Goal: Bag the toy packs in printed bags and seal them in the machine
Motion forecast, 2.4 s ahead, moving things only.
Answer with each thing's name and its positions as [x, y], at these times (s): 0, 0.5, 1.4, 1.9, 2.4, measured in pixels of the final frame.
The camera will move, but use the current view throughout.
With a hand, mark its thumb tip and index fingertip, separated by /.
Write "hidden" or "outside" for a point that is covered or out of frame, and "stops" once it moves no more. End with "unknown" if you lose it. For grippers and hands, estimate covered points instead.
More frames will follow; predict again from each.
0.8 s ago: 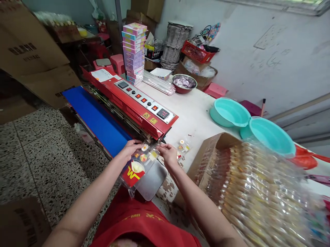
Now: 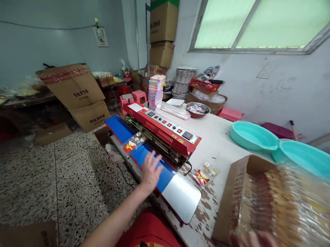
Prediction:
shallow cardboard box of clear toy packs: [273, 207] [273, 207] [273, 207] outside [282, 223]
left hand: [159, 163]/[158, 156] [133, 156]/[139, 150] outside [229, 212]/[226, 205] [222, 197]/[216, 190]

